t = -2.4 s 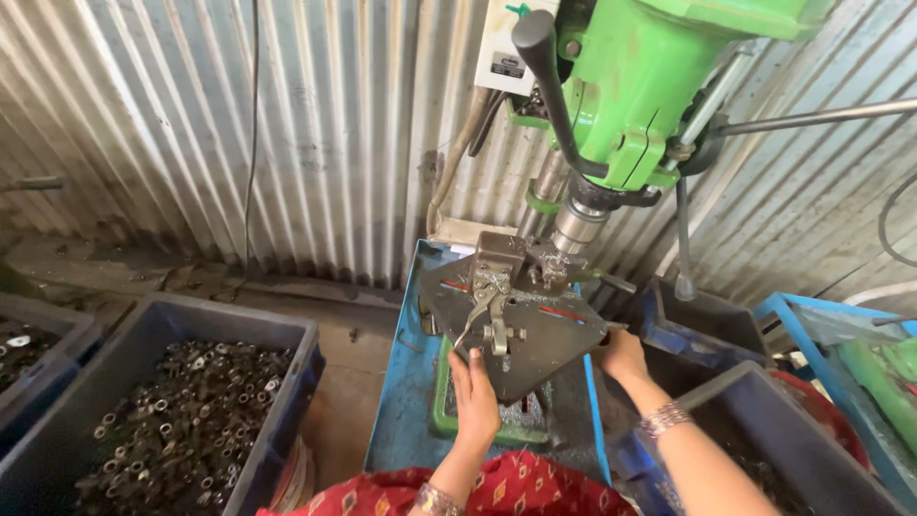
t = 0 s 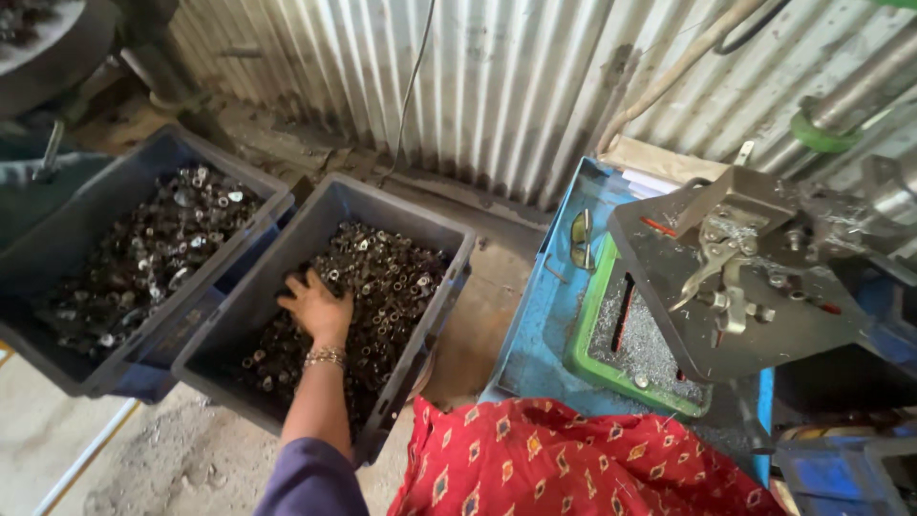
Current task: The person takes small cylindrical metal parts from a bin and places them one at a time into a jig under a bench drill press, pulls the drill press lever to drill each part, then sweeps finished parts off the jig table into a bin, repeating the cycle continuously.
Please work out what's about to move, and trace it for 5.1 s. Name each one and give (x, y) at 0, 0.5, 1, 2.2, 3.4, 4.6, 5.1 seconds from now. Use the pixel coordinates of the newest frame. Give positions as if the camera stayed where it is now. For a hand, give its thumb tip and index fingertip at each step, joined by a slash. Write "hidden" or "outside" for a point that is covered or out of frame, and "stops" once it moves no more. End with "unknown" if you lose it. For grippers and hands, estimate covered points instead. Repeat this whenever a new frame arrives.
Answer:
first handful of small metal parts: hidden hidden hidden hidden (358, 304) (487, 345) outside
left hand: (355, 290)/(311, 265) (381, 291)/(342, 253) (389, 308)/(351, 270) (421, 324)/(381, 273) (411, 334)/(389, 282) (589, 391)/(567, 356) outside

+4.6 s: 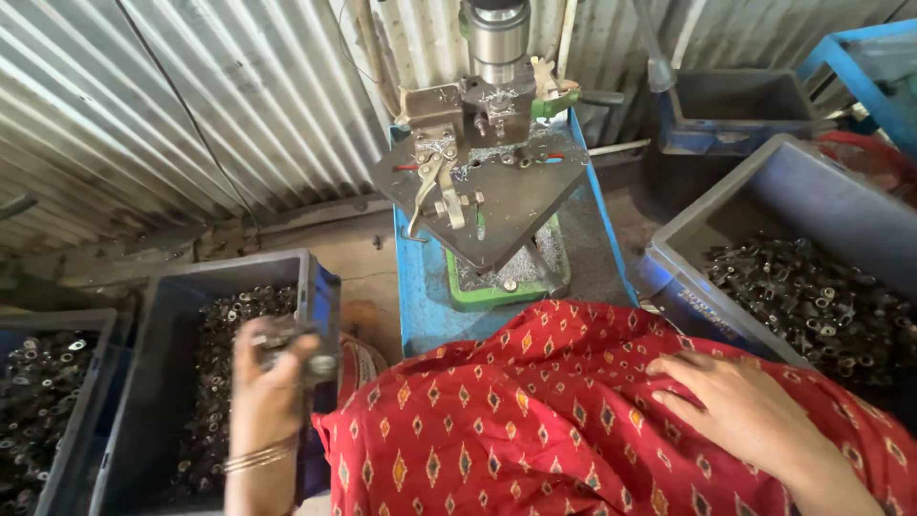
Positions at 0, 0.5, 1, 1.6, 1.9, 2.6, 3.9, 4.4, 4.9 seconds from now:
first handful of small metal parts: (289, 348) (564, 196) (510, 163) (502, 165) (496, 177) stops
small dark metal part: hidden hidden hidden hidden hidden (550, 297) (600, 223) (550, 191) hidden
left hand: (310, 346)/(283, 330) (621, 215)/(593, 184) (572, 160)/(523, 129) (550, 198)/(492, 162) (512, 296)/(471, 245) (266, 420)/(247, 410) (233, 461)/(219, 448) (230, 441)/(204, 430) (247, 363)/(196, 336)
right hand: (663, 402)/(654, 363) (697, 423)/(685, 379) (698, 425)/(680, 386) (679, 420)/(668, 375) (618, 339)/(616, 321) (544, 304)/(559, 295) (590, 244)/(603, 228) (539, 211)/(547, 180) (653, 312)/(657, 304)

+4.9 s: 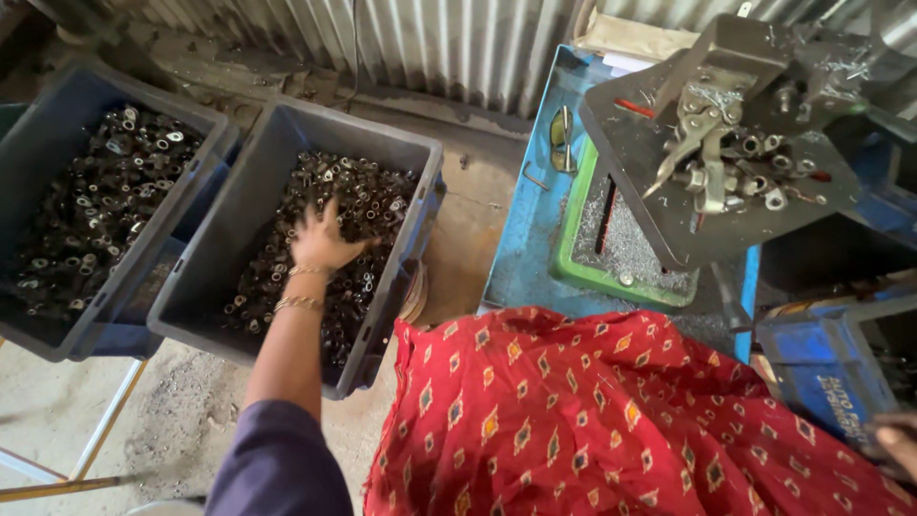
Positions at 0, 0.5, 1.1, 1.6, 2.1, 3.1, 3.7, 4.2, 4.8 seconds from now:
left hand: (374, 245)/(331, 191) (413, 199)/(378, 157) (392, 222)/(375, 194) (425, 195)/(403, 158) (408, 221)/(403, 188) (394, 277)/(383, 224) (391, 281)/(392, 214) (394, 273)/(386, 224) (391, 273)/(385, 224)
right hand: (860, 405)/(859, 396) (811, 399)/(817, 390) (813, 418)/(817, 414) (807, 419)/(809, 412) (816, 429)/(824, 415) (806, 433)/(811, 420) (805, 436)/(814, 421) (788, 438)/(800, 421) (791, 443)/(804, 425)

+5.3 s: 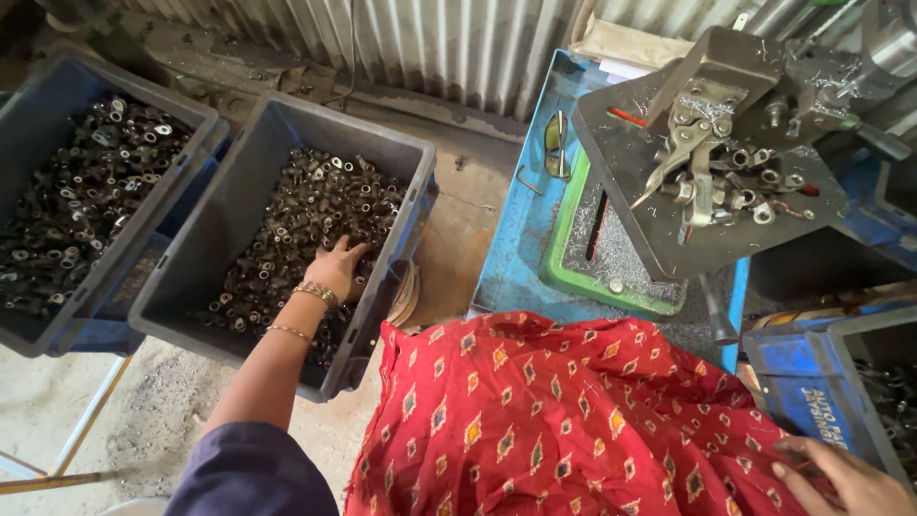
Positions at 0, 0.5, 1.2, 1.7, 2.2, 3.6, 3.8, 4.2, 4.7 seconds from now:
second handful of small metal parts: hidden hidden (356, 262) (316, 257) (522, 323) (834, 230) (823, 239) (814, 234) (835, 220)
left hand: (370, 284)/(371, 242) (377, 282)/(382, 247) (378, 282)/(380, 252) (349, 272)/(316, 247) (559, 363)/(541, 308) (883, 349)/(858, 273) (844, 320)/(815, 251) (819, 290)/(770, 226) (845, 268)/(773, 193)
right hand: (782, 474)/(790, 446) (798, 486)/(803, 454) (797, 484)/(799, 451) (801, 498)/(802, 460) outside/(876, 511) outside outside (890, 216)/outside (854, 260)/outside

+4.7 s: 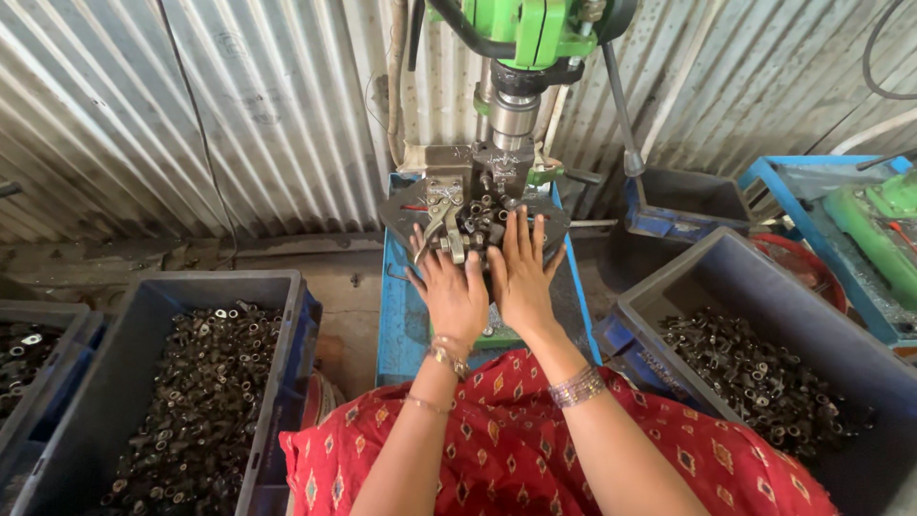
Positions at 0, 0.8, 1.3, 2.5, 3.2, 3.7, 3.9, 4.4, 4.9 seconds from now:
second handful of small metal parts: (483, 234) (503, 240) (503, 240) (503, 240) (503, 240) (509, 239) (503, 235) (502, 235) (495, 233)
small bunch of metal parts: hidden hidden hidden hidden hidden (480, 329) (465, 318) (464, 324) (463, 329)
left hand: (475, 257)/(433, 231) (487, 271)/(434, 243) (526, 327)/(496, 285) (509, 242)/(498, 217) (445, 322)/(443, 312) (503, 320)/(493, 318) (483, 309)/(462, 286) (492, 306)/(465, 275) (483, 322)/(459, 298)
right hand: (493, 251)/(517, 211) (555, 274)/(563, 250) (553, 245)/(560, 229) (552, 284)/(560, 261) (577, 305)/(577, 302) (520, 272)/(516, 239) (505, 262)/(499, 227) (500, 264)/(502, 227) (502, 242)/(503, 212)

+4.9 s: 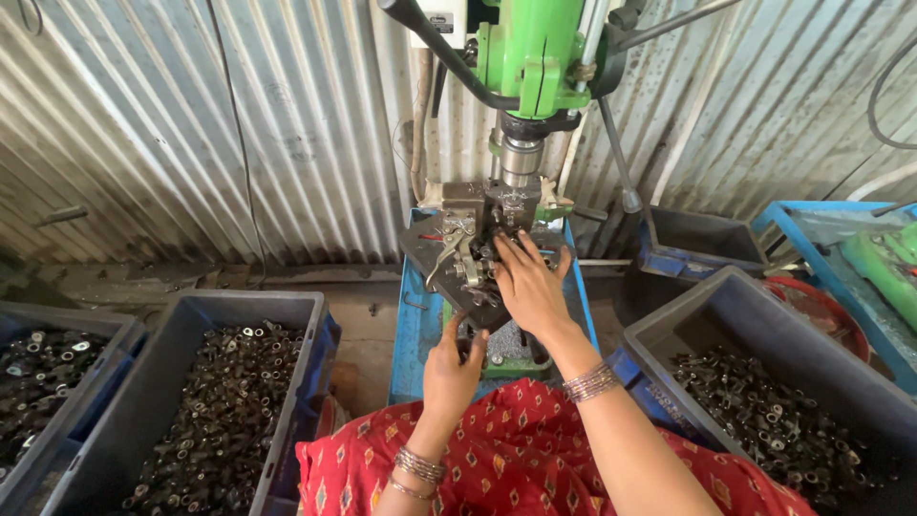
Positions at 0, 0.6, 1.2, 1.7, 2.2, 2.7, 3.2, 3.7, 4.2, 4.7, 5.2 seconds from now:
small bunch of metal parts: (466, 340) (535, 354) (532, 240) (528, 239) hidden hidden hidden hidden hidden hidden hidden
metal toggle clamp: (457, 248) (457, 248) (457, 248) (457, 248) (469, 247) (480, 224) (475, 230) (477, 233) (479, 234) (484, 230) (484, 226)
drill press feed lever: (681, 20) (681, 20) (681, 20) (681, 20) (681, 20) (681, 20) (712, 2) (706, 62) (708, 79) (731, 71) (716, 59)
left hand: (483, 333)/(464, 313) (525, 326)/(536, 344) (528, 235)/(513, 224) (524, 228)/(507, 221) (457, 214)/(440, 194) (471, 187)/(451, 175) (464, 189)/(445, 178) (466, 194)/(447, 184) (469, 196)/(451, 185) (476, 191)/(458, 182) (475, 185)/(456, 173)
right hand: (503, 264)/(506, 239) (551, 279)/(556, 252) (625, 278)/(612, 272) (617, 278)/(599, 273) (629, 287)/(607, 280) (735, 184)/(695, 160) outside outside/(788, 56) (851, 18)/(786, 79) (865, 17)/(798, 77) (848, 33)/(778, 90)

